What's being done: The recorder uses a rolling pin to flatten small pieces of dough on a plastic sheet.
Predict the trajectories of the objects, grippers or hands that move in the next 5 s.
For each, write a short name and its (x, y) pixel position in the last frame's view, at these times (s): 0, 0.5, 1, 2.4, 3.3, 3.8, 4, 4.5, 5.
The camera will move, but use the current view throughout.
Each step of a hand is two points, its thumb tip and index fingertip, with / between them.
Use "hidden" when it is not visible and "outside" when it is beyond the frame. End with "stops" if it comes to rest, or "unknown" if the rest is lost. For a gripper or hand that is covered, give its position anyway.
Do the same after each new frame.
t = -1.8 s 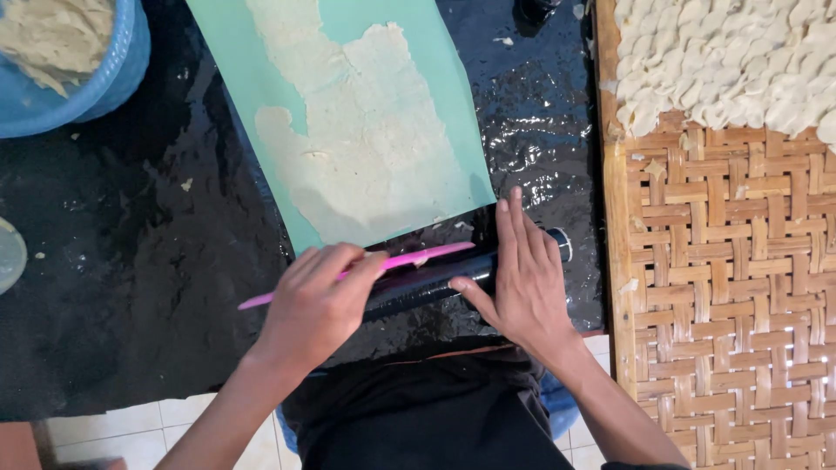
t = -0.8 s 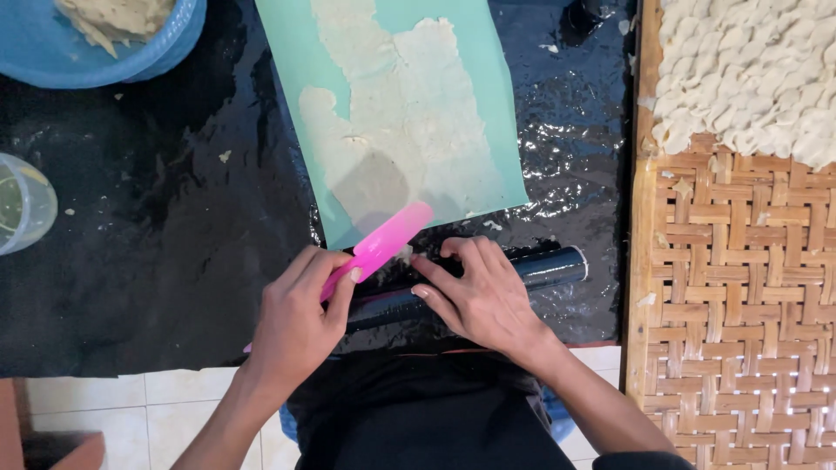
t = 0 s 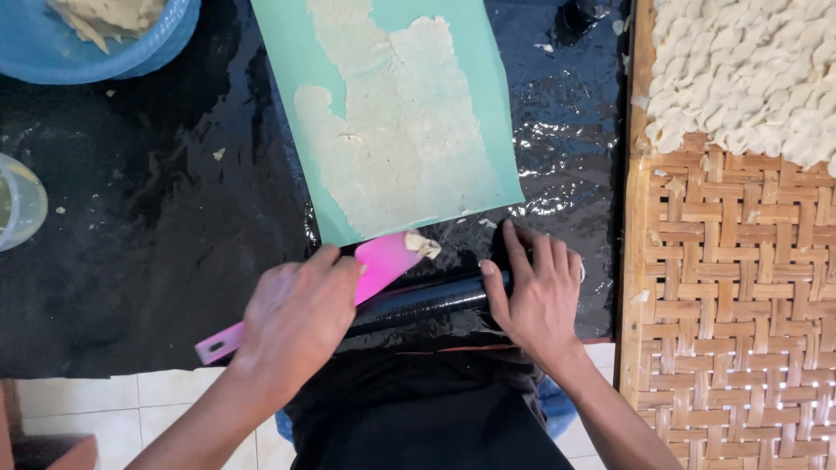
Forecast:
pink spatula: (355, 279) (425, 252) (418, 257) (240, 289) (91, 252) stops
black rolling pin: (447, 296) (450, 290) (448, 294) (455, 307) (368, 240) (315, 233) (314, 210) (328, 177) (330, 210)
small dough scrap: (422, 244) (487, 224) (492, 227) (342, 231) (240, 275) stops
left hand: (345, 284)/(349, 273) (423, 243)/(412, 246) (411, 252)/(411, 246) (250, 309)/(282, 268) (343, 292)/(317, 243) (307, 262)/(250, 212) (288, 209)/(212, 163) (318, 209)/(291, 159) (334, 273)/(292, 207)
right hand: (487, 261)/(510, 222) (492, 256)/(494, 219) (505, 264)/(500, 237) (438, 326)/(443, 266) (413, 244)/(404, 172) (368, 208)/(347, 143) (351, 138)/(340, 76) (382, 94)/(406, 32) (407, 201)/(425, 133)

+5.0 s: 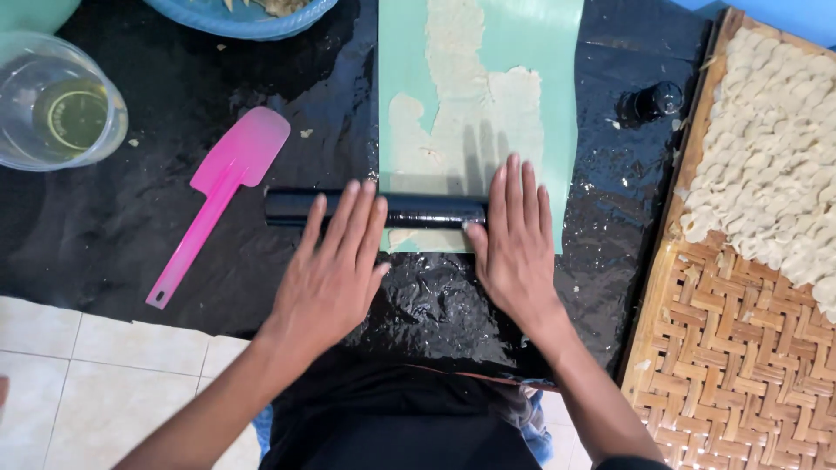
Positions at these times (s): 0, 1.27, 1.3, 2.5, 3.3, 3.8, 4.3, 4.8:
black rolling pin: (408, 211) (410, 170) (411, 166) (429, 218) (429, 219) (433, 224) (442, 255) (439, 149)
left hand: (392, 270)/(376, 199) (384, 129)/(347, 68) (384, 124)/(348, 60) (372, 261)/(386, 218) (386, 244)/(370, 184) (401, 257)/(367, 191) (365, 288)/(378, 245) (390, 152)/(373, 94)
right hand: (470, 223)/(504, 169) (479, 113)/(509, 69) (480, 103)/(512, 60) (499, 242)/(527, 193) (495, 222)/(510, 181) (495, 242)/(519, 191) (515, 263)/(539, 232) (464, 130)/(492, 73)

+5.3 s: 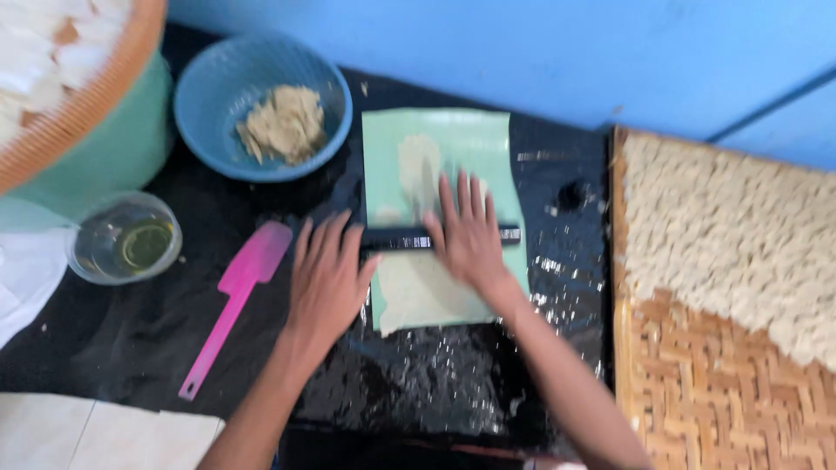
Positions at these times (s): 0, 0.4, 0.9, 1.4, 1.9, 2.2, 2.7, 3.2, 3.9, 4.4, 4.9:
pink spatula: (239, 296) (272, 299) (267, 139) (279, 35) (277, 88) (287, 110) (309, 113) (438, 286) (460, 282) (448, 278) (415, 187)
black rolling pin: (411, 239) (445, 256) (445, 248) (447, 240) (448, 237) (444, 243) (444, 240) (450, 227) (450, 227) (450, 227) (440, 230)
small dough lump: hidden hidden hidden hidden hidden hidden (391, 62) (529, 254) (544, 275) (533, 286) (533, 286)
left hand: (377, 258)/(355, 226) (276, 309)/(257, 295) (266, 155)/(278, 130) (324, 60)/(319, 63) (313, 97)/(290, 80) (303, 107)/(288, 114) (321, 117)/(315, 92) (432, 299)/(421, 265) (430, 304)/(466, 279) (402, 298)/(444, 280) (423, 228)/(427, 202)
right hand: (429, 218)/(447, 176) (454, 226)/(477, 189) (449, 206)/(470, 176) (447, 206)/(466, 176) (447, 204)/(465, 174) (443, 208)/(460, 180) (455, 199)/(463, 172) (535, 305)/(539, 298) (509, 326)/(516, 305) (507, 326)/(518, 305) (504, 334)/(514, 314)

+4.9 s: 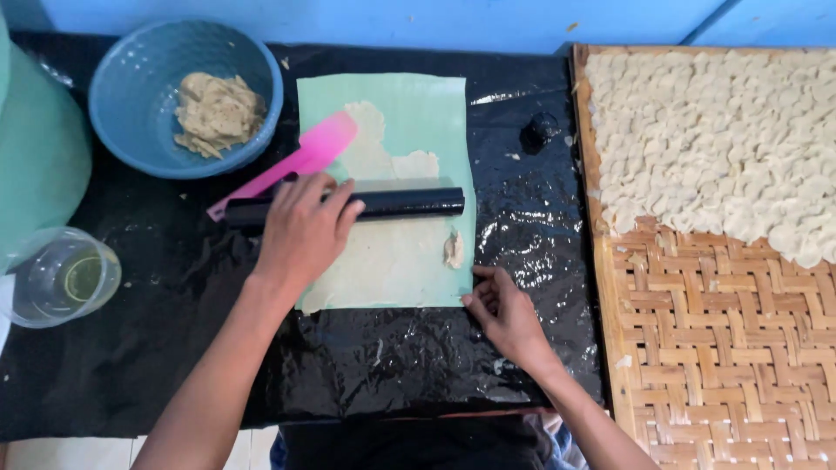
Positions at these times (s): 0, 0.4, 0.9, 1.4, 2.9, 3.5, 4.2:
black rolling pin: (346, 206) (378, 220) (401, 261) (400, 236) (408, 242) (406, 284) (410, 288)
left hand: (347, 204)/(344, 175) (376, 241)/(388, 202) (392, 276)/(414, 236) (415, 203)/(391, 175) (416, 267)/(415, 227) (396, 319)/(408, 275) (389, 320)/(417, 273)
right hand: (466, 295)/(475, 272) (466, 304)/(473, 275) (480, 251)/(490, 210) (482, 170)/(512, 144) (481, 217)/(495, 188) (482, 310)/(500, 263) (482, 311)/(510, 265)

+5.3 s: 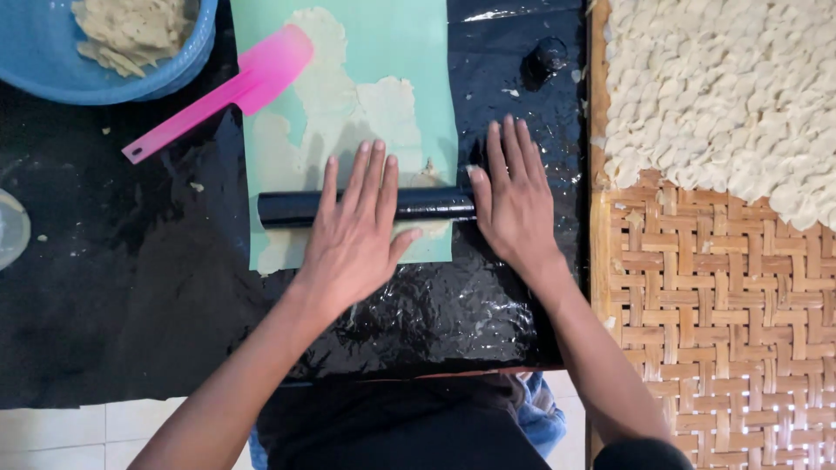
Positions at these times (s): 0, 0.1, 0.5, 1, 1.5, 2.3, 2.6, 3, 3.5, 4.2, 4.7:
black rolling pin: (397, 205) (396, 219) (396, 254) (398, 226) (399, 258) (402, 245) (395, 197) (397, 153) (404, 181) (409, 234) (403, 220)
left hand: (419, 231)/(388, 160) (415, 252)/(388, 182) (407, 320)/(398, 273) (402, 248)/(405, 202) (398, 311)/(397, 254) (386, 268)/(387, 228) (385, 221)/(388, 177) (403, 174)/(385, 112) (409, 210)/(403, 144) (400, 254)/(393, 208) (410, 259)/(390, 191)
right hand: (474, 169)/(494, 125) (479, 197)/(504, 148) (473, 298)/(502, 249) (496, 206)/(501, 189) (471, 284)/(502, 234) (484, 245)/(493, 211) (470, 194)/(477, 156) (471, 116)/(485, 83) (470, 167)/(490, 126) (497, 232)/(506, 195) (463, 209)/(479, 162)

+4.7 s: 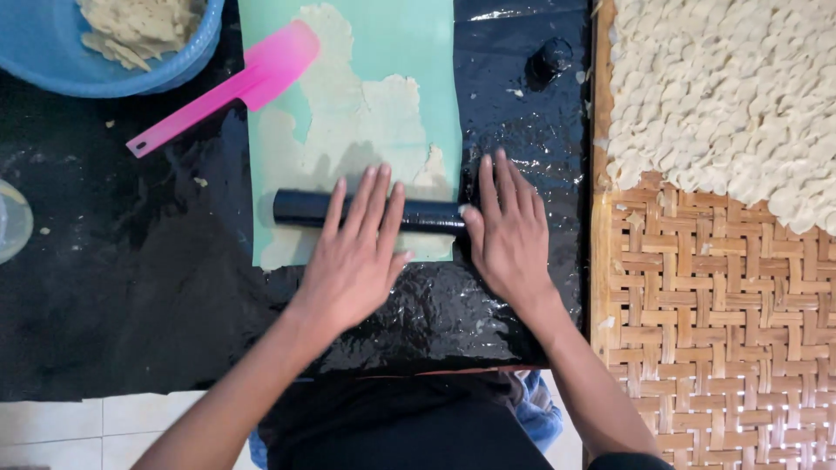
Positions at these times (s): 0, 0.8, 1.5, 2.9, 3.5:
black rolling pin: (409, 217) (413, 256) (406, 216) (414, 180) (418, 224)
left hand: (414, 256)/(396, 187) (396, 277)/(400, 238) (412, 219)/(386, 163) (429, 223)/(408, 160) (390, 248)/(401, 207)
right hand: (469, 207)/(487, 159) (479, 277)/(487, 244) (461, 205)/(476, 159) (469, 177)/(494, 127) (479, 256)/(483, 224)

